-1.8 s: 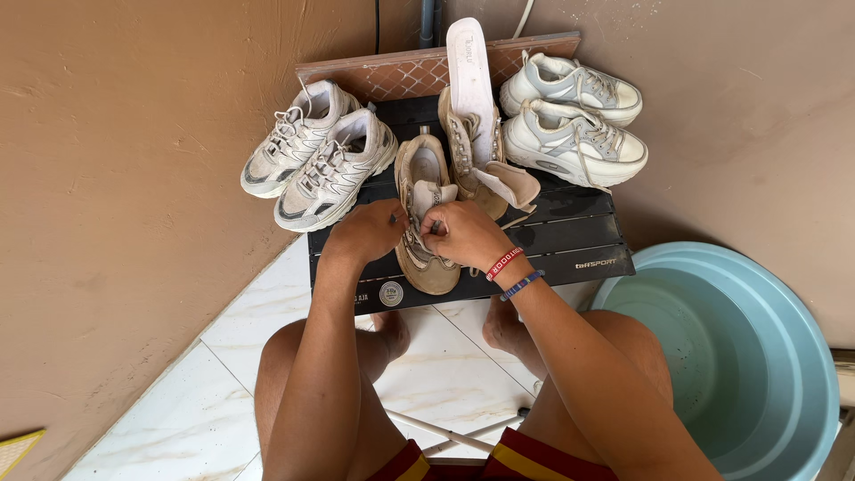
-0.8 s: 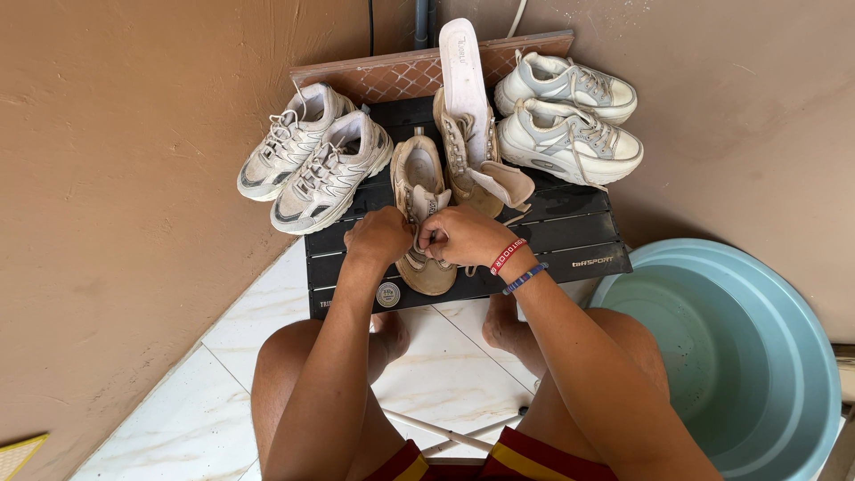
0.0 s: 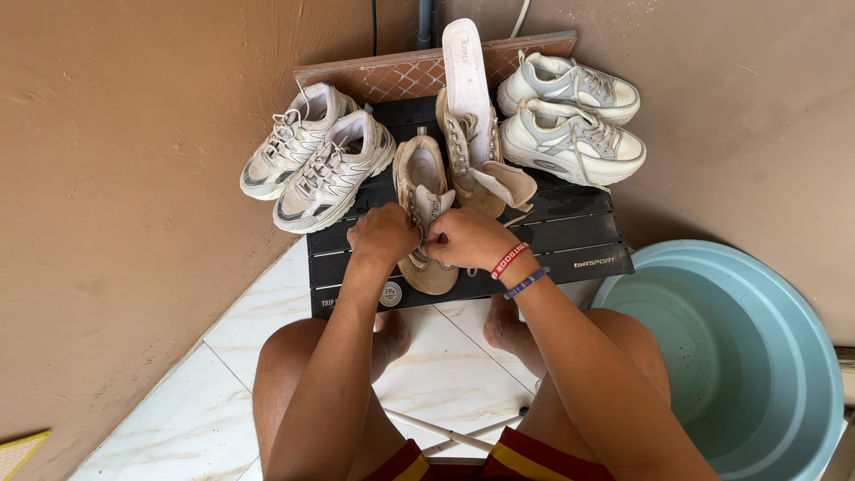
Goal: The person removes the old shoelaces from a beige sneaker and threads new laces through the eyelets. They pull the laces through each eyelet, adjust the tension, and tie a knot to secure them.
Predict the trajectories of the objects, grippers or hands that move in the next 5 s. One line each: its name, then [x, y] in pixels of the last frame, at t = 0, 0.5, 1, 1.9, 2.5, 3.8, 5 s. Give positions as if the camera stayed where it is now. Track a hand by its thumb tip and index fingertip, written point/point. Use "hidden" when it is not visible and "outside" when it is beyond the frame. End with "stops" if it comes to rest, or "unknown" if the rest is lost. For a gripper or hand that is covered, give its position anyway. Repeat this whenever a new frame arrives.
beige shoelace: [421, 249] [420, 247] [422, 248] [426, 249] [426, 254] [424, 248] [438, 258]
left hand: [410, 225]/[406, 236] [409, 227]/[405, 232] [412, 227]/[407, 234] [409, 226]/[409, 233] [411, 228]/[411, 233] [404, 232]/[409, 223] [404, 209]/[397, 196]
right hand: [429, 247]/[427, 251] [429, 249]/[425, 251] [424, 251]/[436, 261] [433, 256]/[443, 267] [423, 270]/[438, 275] [429, 254]/[437, 265] [452, 281]/[455, 290]

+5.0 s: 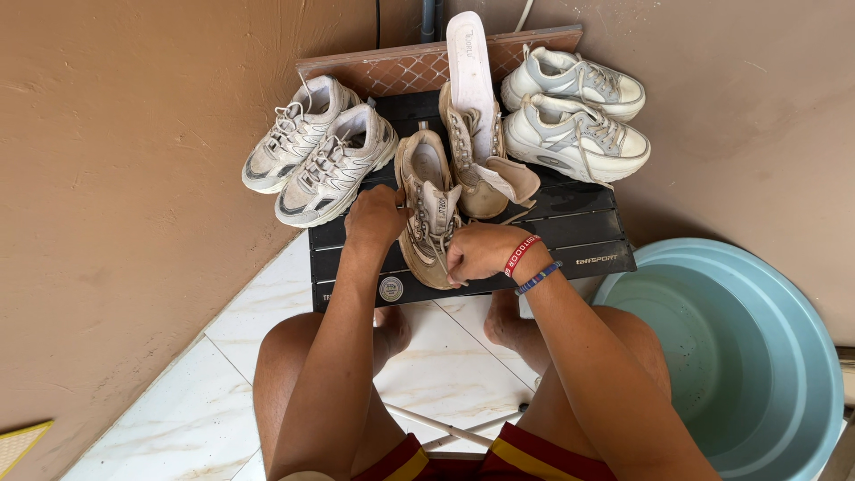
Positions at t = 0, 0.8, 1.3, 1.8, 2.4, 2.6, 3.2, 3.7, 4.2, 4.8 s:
right hand: [453, 277]/[457, 286] [441, 260]/[448, 265] [451, 295]/[458, 297] [430, 255]/[456, 264] [443, 261]/[453, 274] [444, 269]/[455, 283] [441, 287]/[459, 299] [435, 257]/[445, 265] [449, 296]/[449, 299] [430, 269]/[441, 271]

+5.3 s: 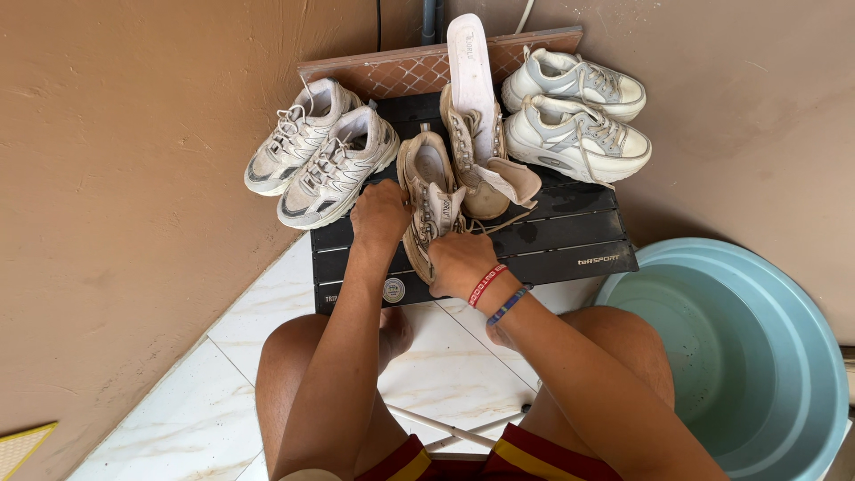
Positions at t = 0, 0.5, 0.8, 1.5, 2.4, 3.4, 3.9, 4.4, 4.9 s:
beige shoelace: [432, 246] [438, 255] [437, 253] [457, 215] [443, 259] [470, 205] [456, 202] [463, 221] [463, 224]
left hand: [407, 206]/[406, 200] [407, 205]/[405, 201] [408, 205]/[407, 202] [408, 227]/[407, 240] [419, 253]/[424, 254] [438, 214]/[452, 194] [432, 211]/[429, 197] [435, 207]/[438, 195] [440, 199]/[435, 188]
right hand: [433, 283]/[443, 270] [453, 307]/[458, 308] [442, 336]/[451, 331] [481, 193]/[480, 196] [443, 255]/[441, 253] [492, 138]/[476, 135] [466, 188]/[460, 187] [470, 185]/[448, 183] [466, 190]/[466, 198]

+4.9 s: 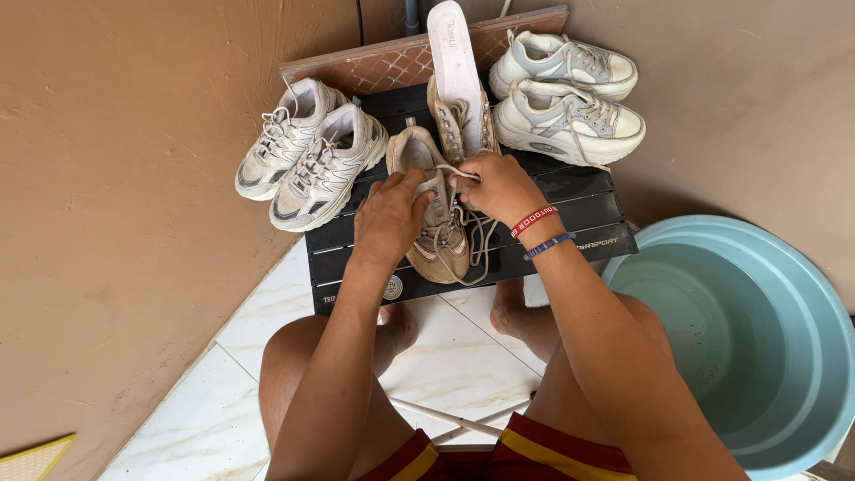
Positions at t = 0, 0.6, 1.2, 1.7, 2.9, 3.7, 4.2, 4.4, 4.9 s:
beige shoelace: [456, 216] [454, 229] [449, 222] [454, 223] [446, 203] [469, 185] [452, 210] [455, 211] [448, 221]
left hand: [430, 193]/[424, 183] [390, 182]/[399, 167] [418, 205]/[428, 203] [416, 226]/[428, 221] [430, 235]/[435, 227] [439, 238]/[441, 241] [440, 232]/[441, 231] stops
right hand: [457, 182]/[456, 190] [434, 183]/[462, 192] [445, 194]/[456, 200] [456, 170]/[459, 161] [451, 140]/[447, 159] [517, 111]/[547, 35] [466, 200]/[455, 200] [469, 211]/[457, 206] [461, 203]/[440, 210]

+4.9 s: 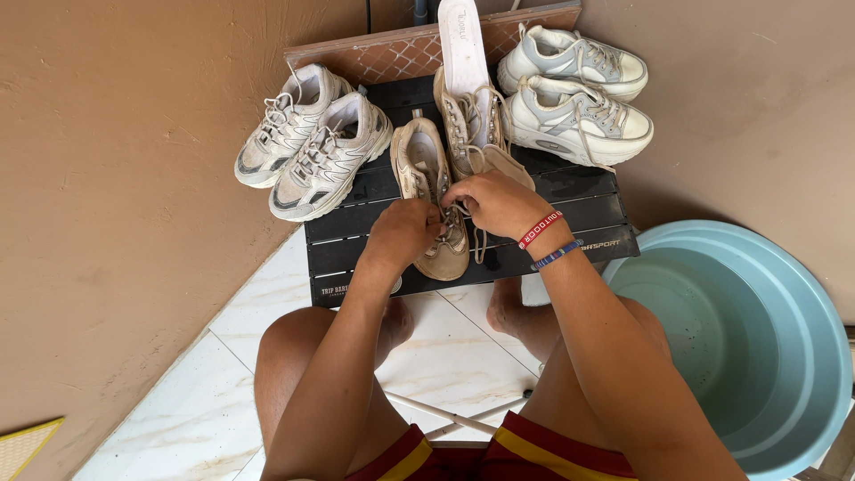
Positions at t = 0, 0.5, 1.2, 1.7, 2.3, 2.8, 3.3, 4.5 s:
left hand: [439, 228]/[439, 230] [433, 238]/[436, 237] [443, 230]/[449, 228] [438, 234]/[445, 224] [451, 238]/[444, 235] [459, 246]/[455, 250] [460, 239]/[454, 243] [450, 233]/[446, 227]
right hand: [466, 199]/[444, 205] [466, 197]/[443, 203] [454, 195]/[453, 199] [450, 183]/[454, 185] stops

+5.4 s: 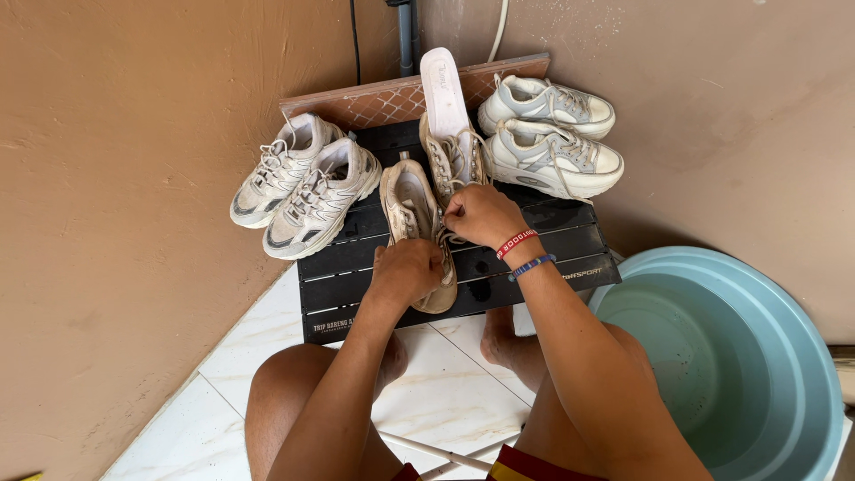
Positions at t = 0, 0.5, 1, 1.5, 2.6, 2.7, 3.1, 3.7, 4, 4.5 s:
beige shoelace: [442, 243] [441, 247] [439, 251] [439, 245] [443, 257] [443, 258] [440, 257] [406, 260] [417, 264] [427, 262]
left hand: [436, 269]/[440, 269] [441, 296]/[447, 295] [460, 277]/[444, 284] [441, 274]/[439, 275] [477, 316]/[470, 315] [479, 321]/[469, 319] [466, 314]/[459, 315] [385, 258]/[378, 246] [401, 247]/[386, 220] [411, 244]/[423, 242]
right hand: [448, 220]/[447, 222] [449, 220]/[446, 222] [444, 221]/[443, 222] [444, 220]/[444, 221] [443, 221]/[443, 222] [443, 221]/[444, 223] [443, 220]/[443, 223] [442, 221]/[443, 224] [438, 223]/[442, 223] [437, 251]/[442, 254]

